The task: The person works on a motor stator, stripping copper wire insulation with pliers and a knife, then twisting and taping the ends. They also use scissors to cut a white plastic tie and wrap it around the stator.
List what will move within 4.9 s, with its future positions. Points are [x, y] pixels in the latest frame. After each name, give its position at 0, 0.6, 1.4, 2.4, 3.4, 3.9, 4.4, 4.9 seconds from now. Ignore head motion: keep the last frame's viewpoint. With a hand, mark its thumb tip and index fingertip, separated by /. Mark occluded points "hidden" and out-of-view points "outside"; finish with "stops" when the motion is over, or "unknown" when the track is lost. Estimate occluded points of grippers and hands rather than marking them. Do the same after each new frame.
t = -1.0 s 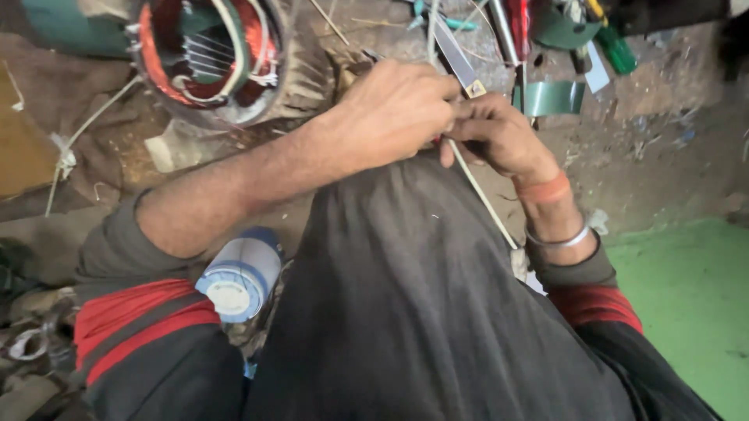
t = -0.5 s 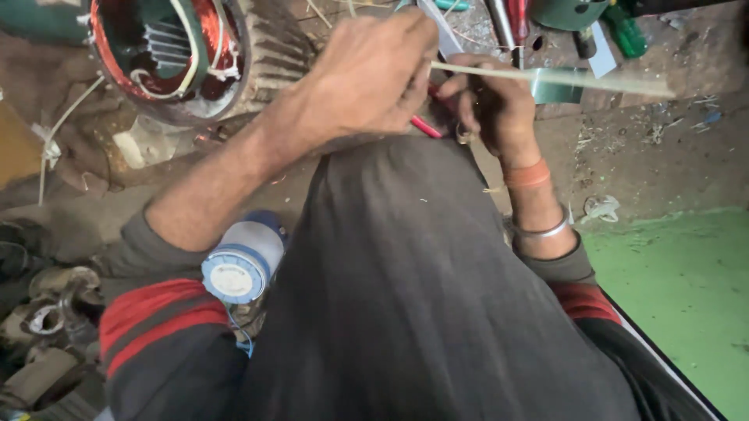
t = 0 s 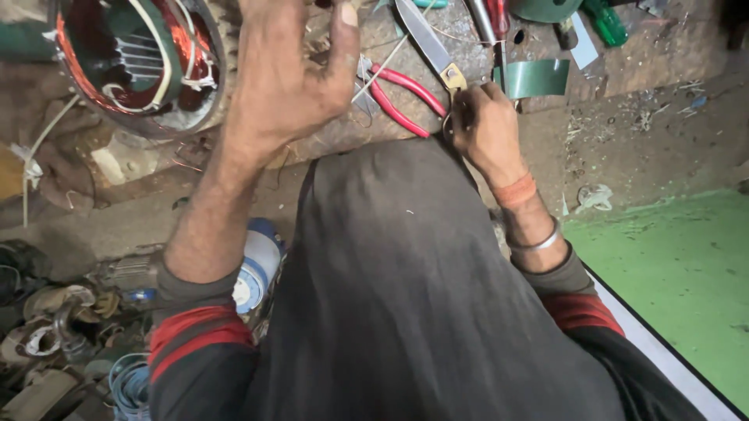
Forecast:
white plastic sleeve tie: [387, 60] [459, 14] [485, 15] outside hidden hidden hidden hidden
large brass-handled scissors: [451, 76] [449, 120] [446, 123] [454, 80] stops
left hand: [338, 19]/outside [398, 61]/[393, 54] [425, 59]/[421, 57] [187, 141]/[206, 74] unknown
right hand: [450, 103]/[458, 100] [432, 149]/[451, 159] [421, 155]/[452, 165] [494, 34]/outside unknown

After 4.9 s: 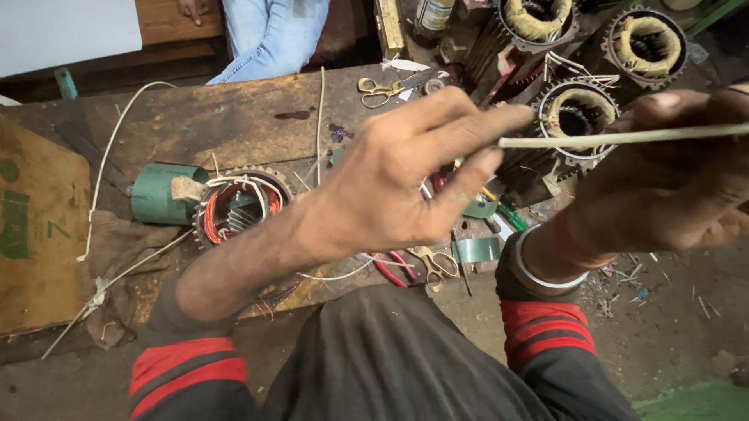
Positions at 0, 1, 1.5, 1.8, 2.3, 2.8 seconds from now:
white plastic sleeve tie: [626, 137] [560, 109] [453, 132] [438, 133] [428, 149] [386, 140]
thin copper lead wire: [495, 144] [378, 186] [348, 197] [361, 194] [333, 189] [327, 203]
left hand: [488, 158]/[521, 106] [445, 183]/[445, 149] [344, 210]/[350, 190] [352, 209]/[360, 188] [328, 228]/[321, 190] [327, 214]/[321, 203]
right hand: outside/[741, 96] [477, 123]/[468, 125] [383, 177]/[380, 168] [381, 170]/[395, 177] [356, 190]/[357, 184] [329, 203]/[326, 196]

